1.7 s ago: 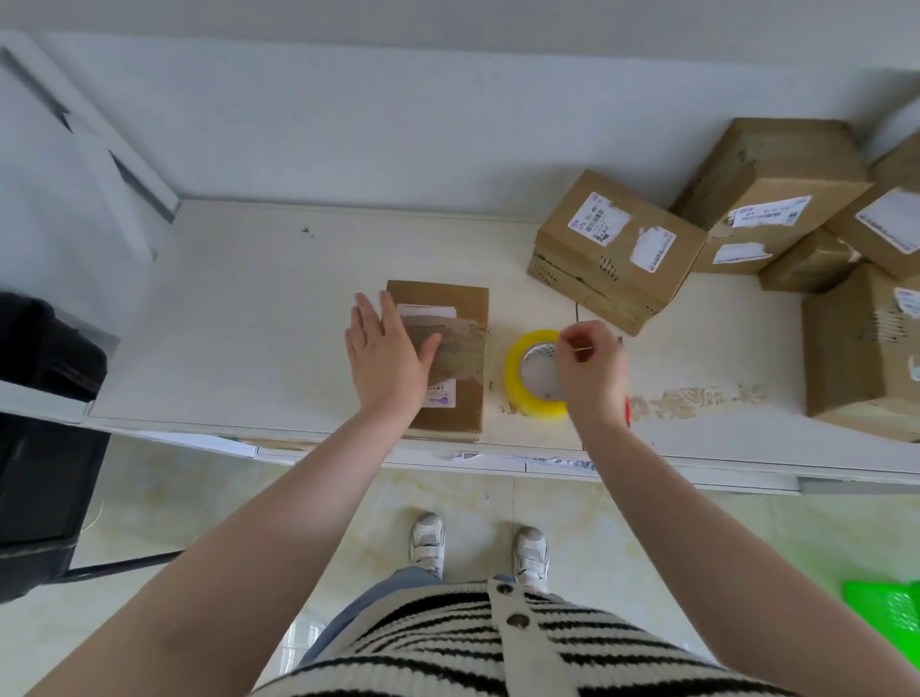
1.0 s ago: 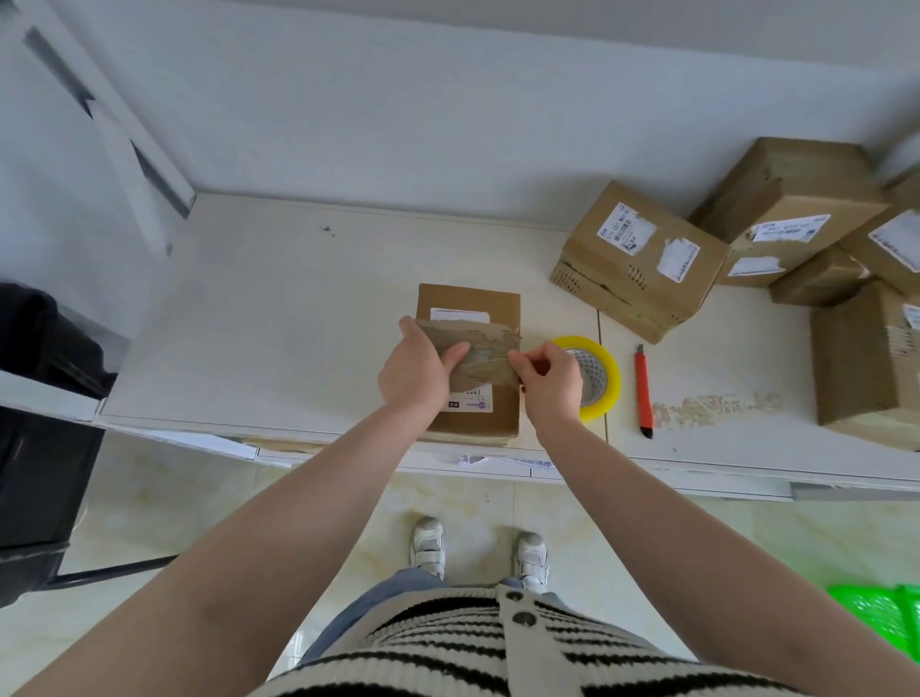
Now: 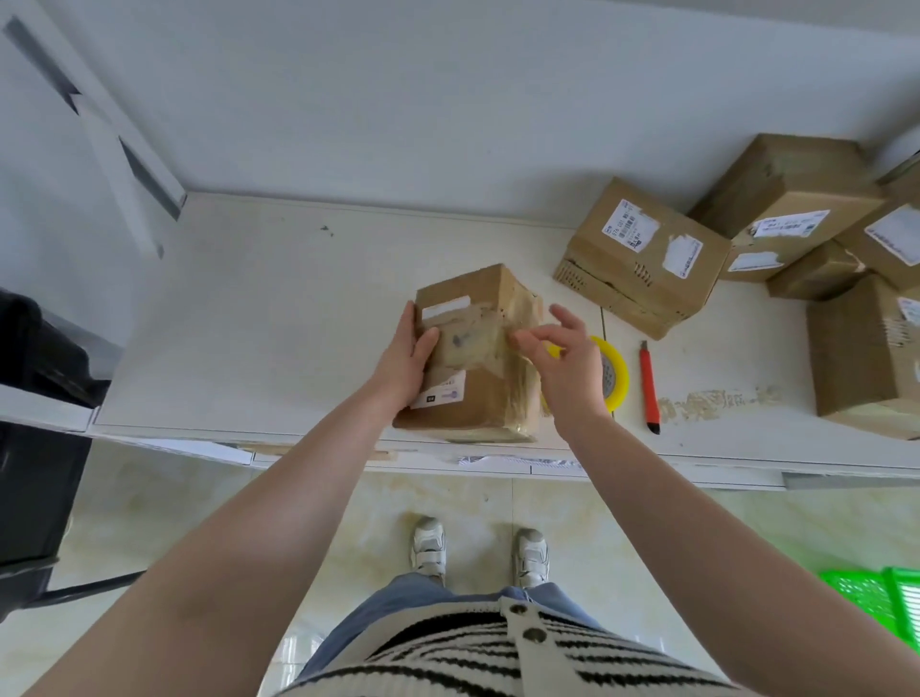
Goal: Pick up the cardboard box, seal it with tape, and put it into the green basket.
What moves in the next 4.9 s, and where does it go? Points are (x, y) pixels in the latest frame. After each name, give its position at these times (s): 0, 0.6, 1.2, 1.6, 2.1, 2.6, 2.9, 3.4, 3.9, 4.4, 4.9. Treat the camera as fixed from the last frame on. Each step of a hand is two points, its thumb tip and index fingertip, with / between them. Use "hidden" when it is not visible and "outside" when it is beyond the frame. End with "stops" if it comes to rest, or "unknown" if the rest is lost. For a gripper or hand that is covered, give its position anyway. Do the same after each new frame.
cardboard box with torn white label: (471, 355) (449, 355) (496, 320) (675, 389) outside outside outside outside (919, 636) (859, 615) (865, 614)
left hand: (433, 327)/(414, 303) (450, 322)/(440, 315) (436, 296)/(480, 321) (653, 367)/(642, 343) outside outside outside outside outside (907, 610)/(899, 601) outside/(904, 595)
right hand: (515, 336)/(519, 333) (459, 316)/(464, 336) (544, 324)/(535, 335) (774, 423)/(742, 426) outside outside outside outside outside (915, 633)/(905, 635) outside/(916, 656)

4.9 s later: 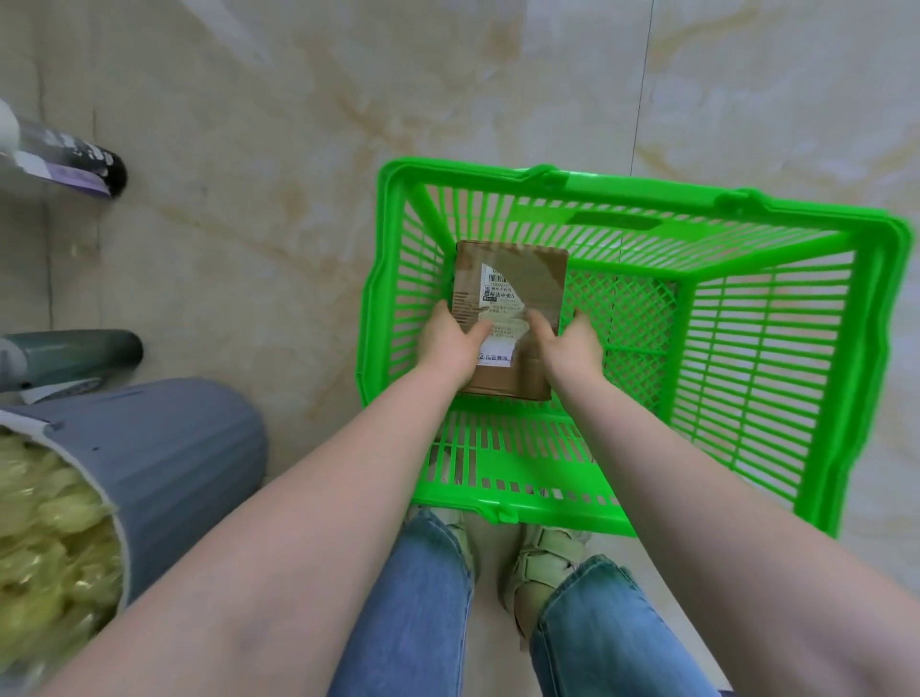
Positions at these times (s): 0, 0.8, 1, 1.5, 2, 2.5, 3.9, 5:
cardboard box with torn white label: (507, 320) (492, 255) (492, 255) (492, 255) hidden hidden hidden hidden

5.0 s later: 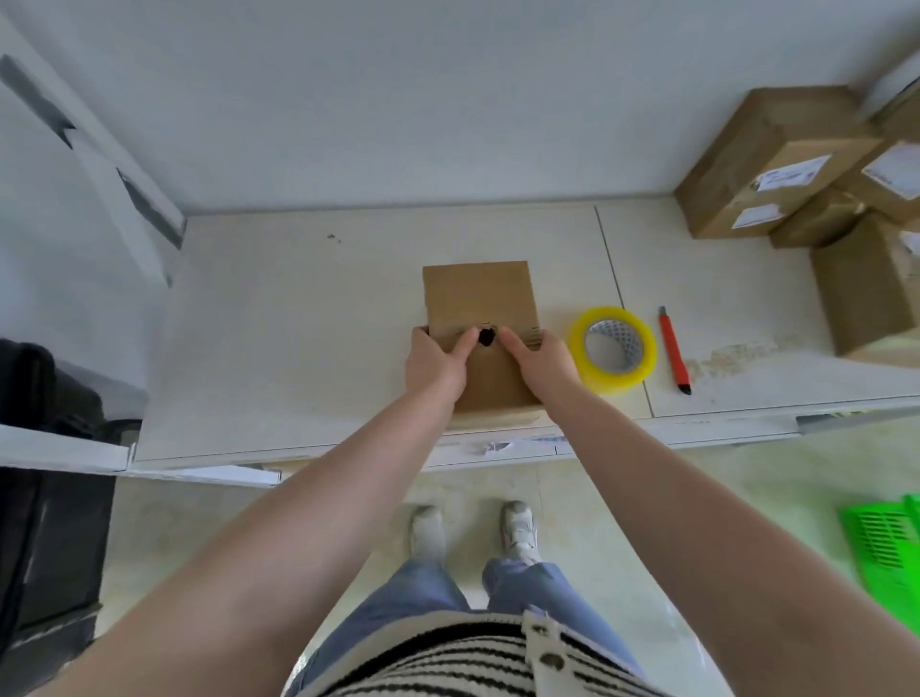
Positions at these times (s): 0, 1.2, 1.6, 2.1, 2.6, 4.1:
yellow tape roll: (612, 348) (541, 274) (518, 288) (535, 293) (554, 297) (533, 316)
left hand: (472, 325)/(440, 335) (530, 272)/(513, 223) (472, 253)/(473, 258) (443, 254)/(444, 260) (414, 293)/(401, 308) (429, 324)/(425, 326)
right hand: (499, 323)/(514, 339) (554, 286)/(573, 295) (539, 309)/(541, 304) (527, 250)/(548, 278) (500, 263)/(545, 275) (478, 276)/(518, 282)

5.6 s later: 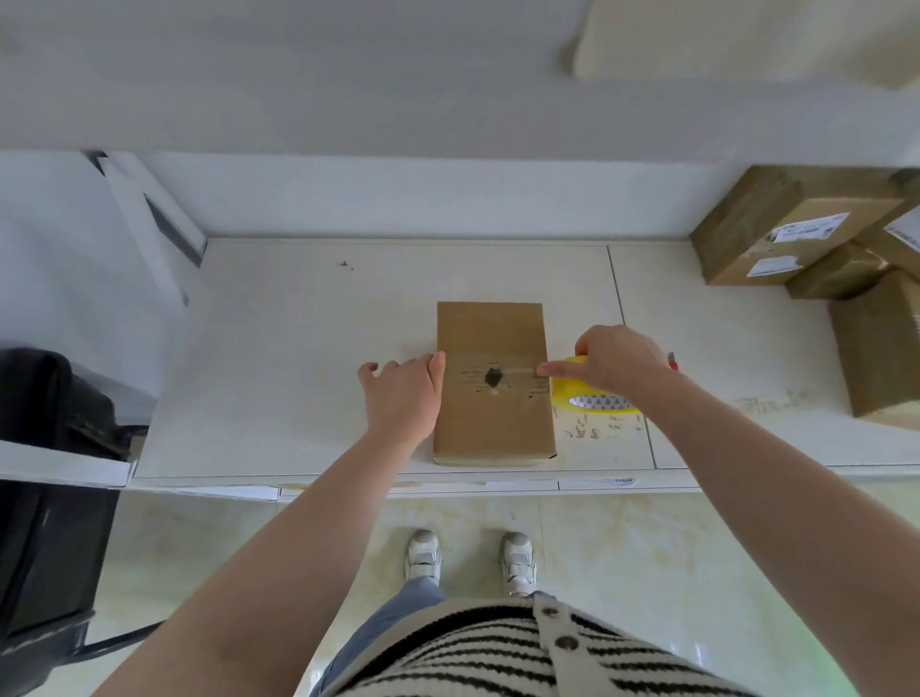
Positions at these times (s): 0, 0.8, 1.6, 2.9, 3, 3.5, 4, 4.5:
cardboard box with a hole and two label pieces: (493, 381) (497, 382) (495, 382) (482, 381) (477, 377) (421, 378) (414, 376) (420, 382)
yellow tape roll: (598, 387) (596, 395) (595, 397) (587, 392) (581, 391) (508, 364) (549, 372) (523, 401)
left hand: (428, 349)/(431, 378) (444, 345)/(421, 385) (476, 353)/(437, 301) (505, 353)/(480, 299) (494, 349)/(472, 296) (460, 338)/(406, 293) (402, 347)/(377, 315) (393, 358)/(406, 361)
right hand: (533, 364)/(590, 375) (534, 369)/(583, 382) (533, 369)/(585, 382) (539, 364)/(580, 380) (534, 359)/(574, 375) (454, 320)/(487, 337) (473, 333)/(538, 343) (459, 370)/(510, 383)

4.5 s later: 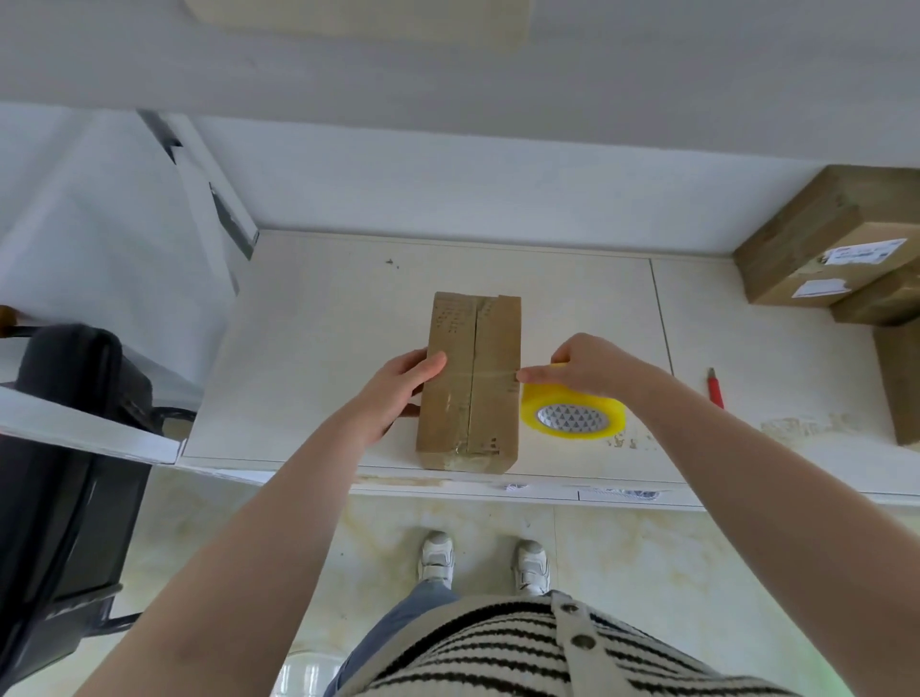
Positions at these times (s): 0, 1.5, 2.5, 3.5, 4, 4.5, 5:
cardboard box with a hole and two label pieces: (471, 381) (477, 381) (510, 374) (505, 387) (507, 387) (507, 385) (464, 377)
yellow tape roll: (572, 405) (562, 404) (613, 374) (619, 403) (608, 408) (606, 407) (555, 371)
left hand: (447, 355)/(455, 359) (529, 358)/(462, 295) (503, 356)/(462, 312) (469, 368)/(465, 351) (480, 358)/(447, 311) (534, 361)/(497, 317) (495, 349)/(435, 298)
right hand: (512, 371)/(558, 387) (546, 374)/(550, 396) (544, 345)/(598, 347) (552, 368)/(611, 386) (547, 373)/(590, 392) (547, 371)/(593, 395) (510, 324)/(532, 338)

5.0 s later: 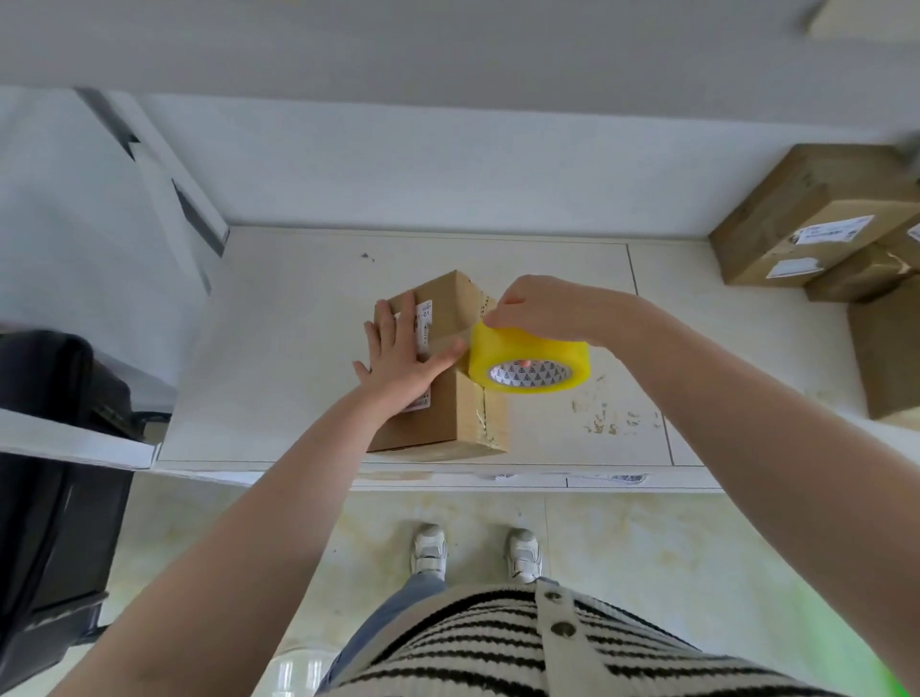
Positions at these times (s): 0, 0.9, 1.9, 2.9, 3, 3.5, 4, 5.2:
cardboard box with a hole and two label pieces: (438, 369) (456, 368) (488, 377) (492, 377) (497, 378) (493, 376) (460, 375) (462, 374)
yellow tape roll: (529, 359) (548, 360) (588, 369) (591, 403) (590, 402) (584, 404) (551, 381) (499, 377)
left hand: (467, 340)/(407, 290) (470, 340)/(411, 291) (466, 354)/(447, 331) (477, 337)/(452, 281) (519, 332)/(497, 277) (486, 338)/(447, 289) (486, 336)/(418, 297) (418, 345)/(430, 342)
right hand: (481, 314)/(506, 327) (493, 315)/(549, 328) (506, 338)/(564, 337) (522, 357)/(571, 373) (521, 356)/(570, 373) (521, 356)/(563, 373) (526, 338)/(528, 335) (447, 326)/(481, 334)

